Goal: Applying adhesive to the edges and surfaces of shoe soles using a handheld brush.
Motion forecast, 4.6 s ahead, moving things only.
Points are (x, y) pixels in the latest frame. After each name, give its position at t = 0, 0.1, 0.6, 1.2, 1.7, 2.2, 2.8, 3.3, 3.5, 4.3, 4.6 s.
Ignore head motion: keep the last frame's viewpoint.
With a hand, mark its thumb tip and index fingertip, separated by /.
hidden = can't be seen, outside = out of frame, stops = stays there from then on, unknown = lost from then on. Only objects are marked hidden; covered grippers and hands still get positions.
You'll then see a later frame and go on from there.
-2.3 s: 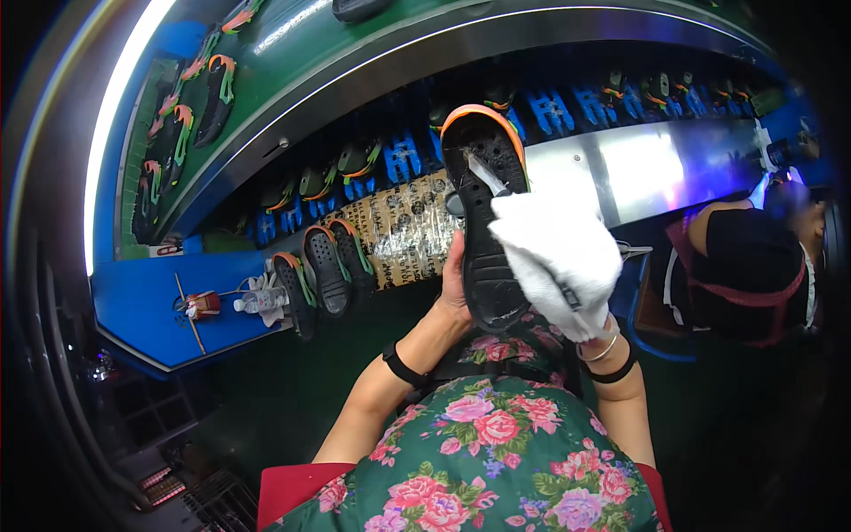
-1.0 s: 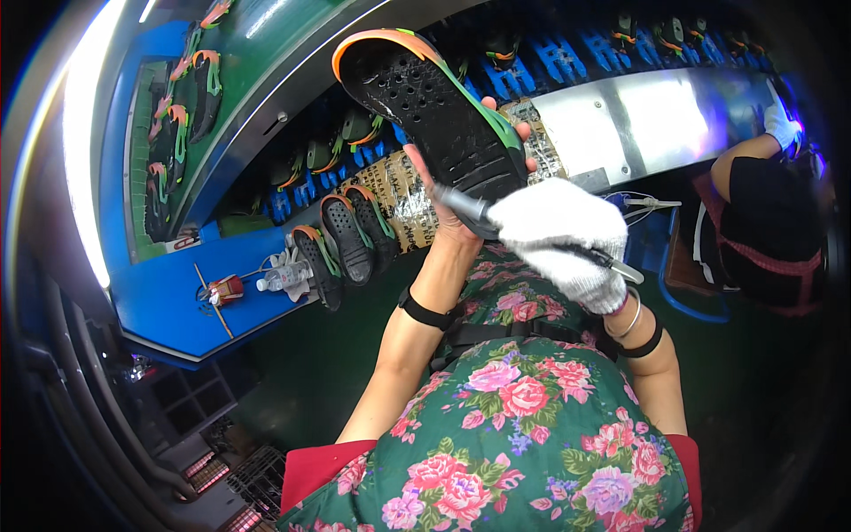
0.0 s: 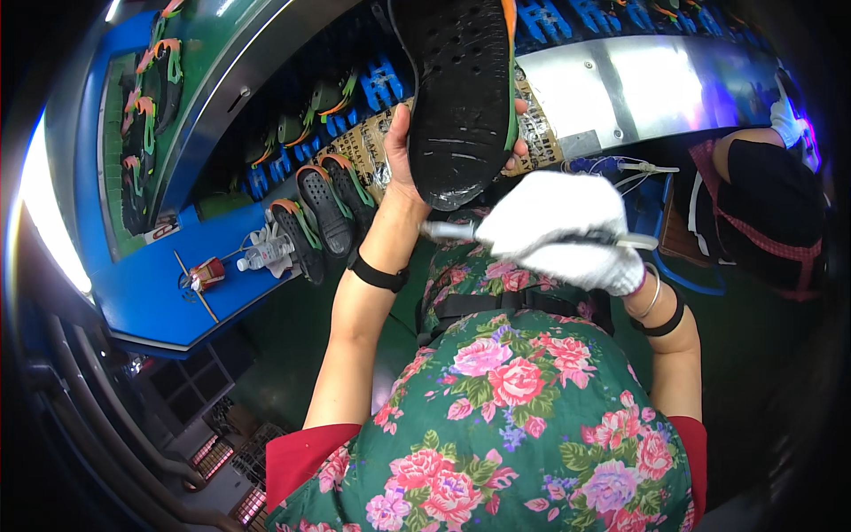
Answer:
adhesive brush with tube: (485, 233) (497, 197) (474, 229) (472, 152) (491, 148) (496, 163) (525, 152) (594, 152) (607, 167) (595, 176) (589, 152)
black sole with orange and green trim: (460, 86) (478, 88) (481, 82) (419, 116) (164, 62) (142, 54) stops
black sole with orange and green trim: hidden hidden hidden hidden outside outside (290, 8) (288, 52) (381, 145) (511, 186) (534, 170)
left hand: (380, 99)/(494, 75) (393, 91)/(490, 80) (414, 85)/(483, 78) (393, 131)/(453, 105) (164, 102)/(209, 35) outside outside (199, 105)/(206, 82) (310, 73)/(343, 73) (452, 143)/(547, 159) (428, 128)/(574, 149)
right hand: (514, 252)/(502, 245) (518, 235)/(501, 223) (505, 251)/(495, 241) (509, 156)/(492, 145) (512, 154)/(503, 134) (504, 168)/(495, 153) (525, 158)/(519, 145) (598, 160)/(598, 141) (622, 184)/(626, 152) (607, 198)/(580, 174) (612, 188)/(598, 163)

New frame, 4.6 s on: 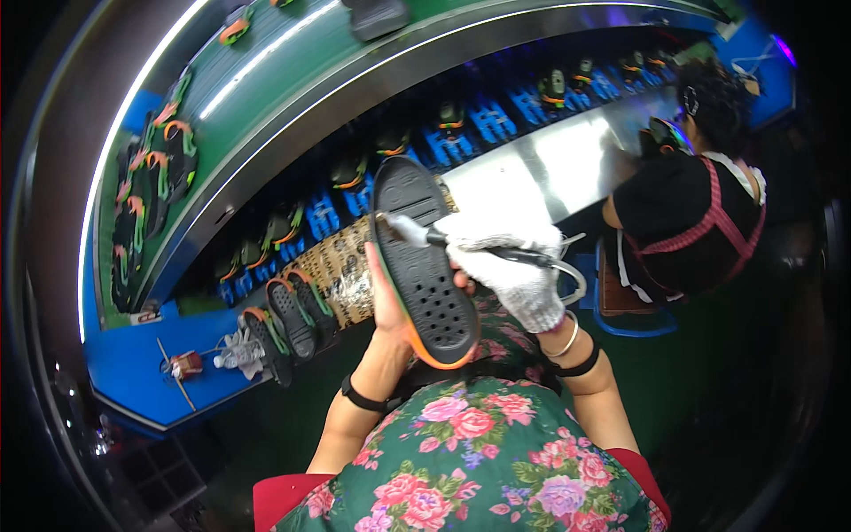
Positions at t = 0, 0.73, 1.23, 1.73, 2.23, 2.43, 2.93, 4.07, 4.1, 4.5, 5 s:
adhesive brush with tube: (440, 239) (384, 199) (346, 221) (325, 245) (345, 218) (345, 229) (347, 218) (356, 265) (356, 265) (363, 267) (366, 265)
black sole with orange and green trim: (423, 262) (401, 243) (390, 233) (357, 235) (354, 223) (357, 218) (355, 201) (331, 203) (331, 203) (326, 202) (322, 191)
left hand: (354, 244)/(442, 241) (341, 241)/(407, 213) (346, 246)/(366, 225) (332, 234)/(347, 216) (332, 223)/(335, 201) (327, 218)/(351, 201) (302, 211)/(372, 189) (277, 209)/(361, 196) (276, 210)/(361, 199) (269, 211)/(359, 201) (268, 200)/(351, 183)
right hand: (459, 256)/(449, 244) (405, 257)/(391, 227) (358, 281)/(344, 256) (333, 265)/(326, 241) (346, 257)/(335, 234) (348, 257)/(341, 239) (361, 255)/(344, 239) (371, 294)/(350, 283) (372, 293)/(354, 282) (376, 294)/(368, 281) (382, 284)/(376, 274)

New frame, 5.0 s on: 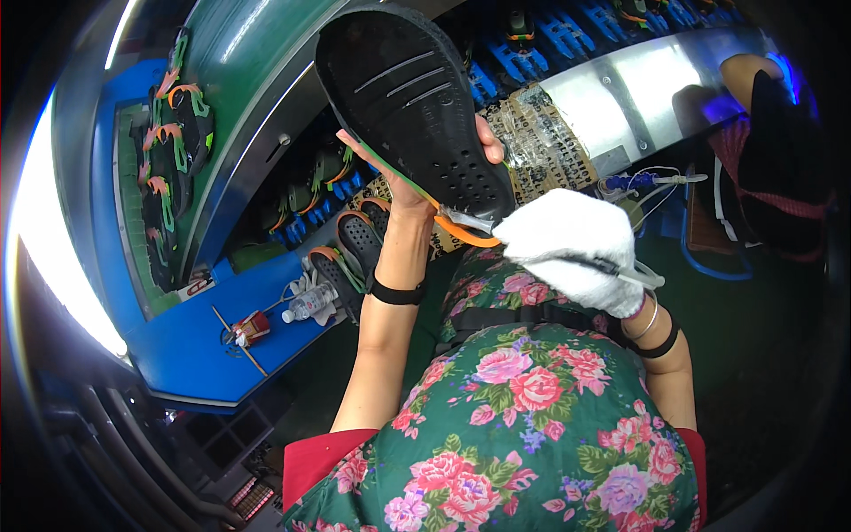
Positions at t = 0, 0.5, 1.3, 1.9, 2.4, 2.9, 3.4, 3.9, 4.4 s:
adhesive brush with tube: (503, 231) (507, 220) (506, 220) (509, 221) (505, 226) (560, 168) (563, 179) (538, 133) (535, 121)
black sole with orange and green trim: (415, 122) (426, 112) (440, 108) (475, 107) (518, 146) (516, 145) (517, 161) (503, 151) (512, 148)
left hand: (333, 145)/(464, 110) (323, 141)/(474, 112) (339, 129)/(469, 93) (367, 98)/(498, 82) (459, 84)/(523, 111) (468, 101)/(533, 114) (468, 152)/(518, 147) (445, 159)/(523, 134) (462, 163)/(532, 143)
right hand: (527, 258)/(521, 247) (528, 252)/(521, 243) (522, 247)/(524, 241) (526, 234)/(525, 225) (532, 258)/(511, 246) (576, 186)/(572, 175) (571, 196)/(568, 190) (564, 181)/(555, 166) (556, 202)/(536, 165)

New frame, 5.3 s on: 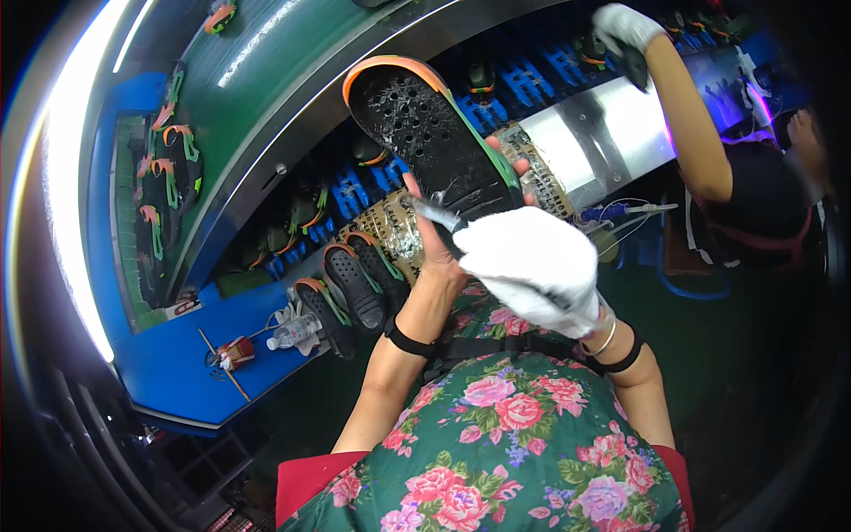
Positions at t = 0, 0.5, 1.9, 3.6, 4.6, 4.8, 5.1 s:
adhesive brush with tube: (465, 230) (473, 221) (485, 270) (523, 214) (588, 178) (546, 187) (481, 192)
black sole with orange and green trim: (436, 157) (411, 157) (485, 153) hidden (226, 70) stops
black sole with orange and green trim: outside outside outside outside (326, 161) (413, 228) (483, 248)
left hand: (392, 169)/(494, 135) (373, 164)/(463, 124) (412, 159)/(496, 144) (228, 118)/(267, 66) (248, 175)/(238, 160) (352, 157)/(363, 151) (437, 187)/(479, 191)
right hand: (487, 263)/(475, 251) (486, 271)/(477, 263) (507, 302)/(498, 292) (534, 220)/(527, 205) (603, 185)/(607, 171) (571, 199)/(575, 178) (506, 212)/(500, 191)

